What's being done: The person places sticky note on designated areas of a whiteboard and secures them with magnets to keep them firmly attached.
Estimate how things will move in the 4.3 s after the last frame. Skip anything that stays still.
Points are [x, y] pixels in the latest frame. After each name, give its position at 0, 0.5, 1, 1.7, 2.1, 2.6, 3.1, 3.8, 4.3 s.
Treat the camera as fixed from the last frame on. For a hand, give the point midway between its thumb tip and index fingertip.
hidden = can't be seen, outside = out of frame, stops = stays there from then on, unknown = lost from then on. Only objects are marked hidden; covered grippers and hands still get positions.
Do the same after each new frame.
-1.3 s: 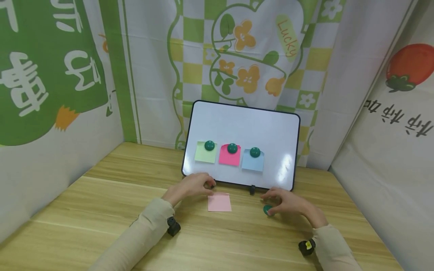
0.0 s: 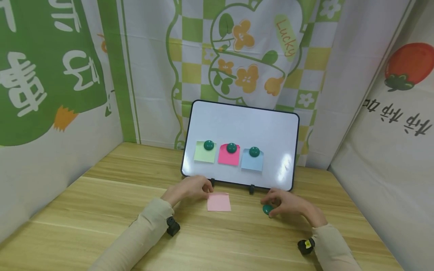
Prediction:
pale pink sticky note: [219, 202] [219, 201] [210, 208] [214, 206] [215, 205] [216, 204] [218, 203] [221, 202] [232, 199]
round green magnet: [268, 209] [268, 209] [268, 210] [268, 209] [268, 209] [267, 208] [267, 207] [267, 205] [269, 195]
left hand: [205, 193] [204, 193] [204, 195] [205, 194] [205, 194] [206, 192] [206, 191] [209, 190] [219, 186]

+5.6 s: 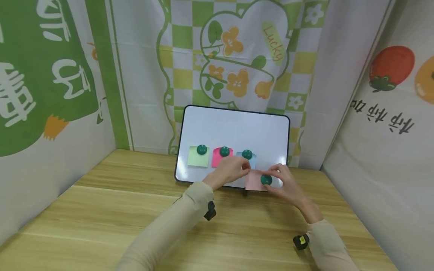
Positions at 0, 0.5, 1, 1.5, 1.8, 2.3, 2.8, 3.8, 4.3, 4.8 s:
pale pink sticky note: [256, 180] [262, 176] [264, 170] [268, 165] stops
round green magnet: [267, 179] [269, 173] [270, 168] [274, 162] [274, 160] [274, 158] stops
left hand: [243, 170] [249, 165] [250, 159] [254, 154] [257, 155] [258, 153] [258, 153] [257, 153] stops
right hand: [257, 179] [260, 173] [261, 168] [264, 163] [265, 161] [265, 158] [264, 156] stops

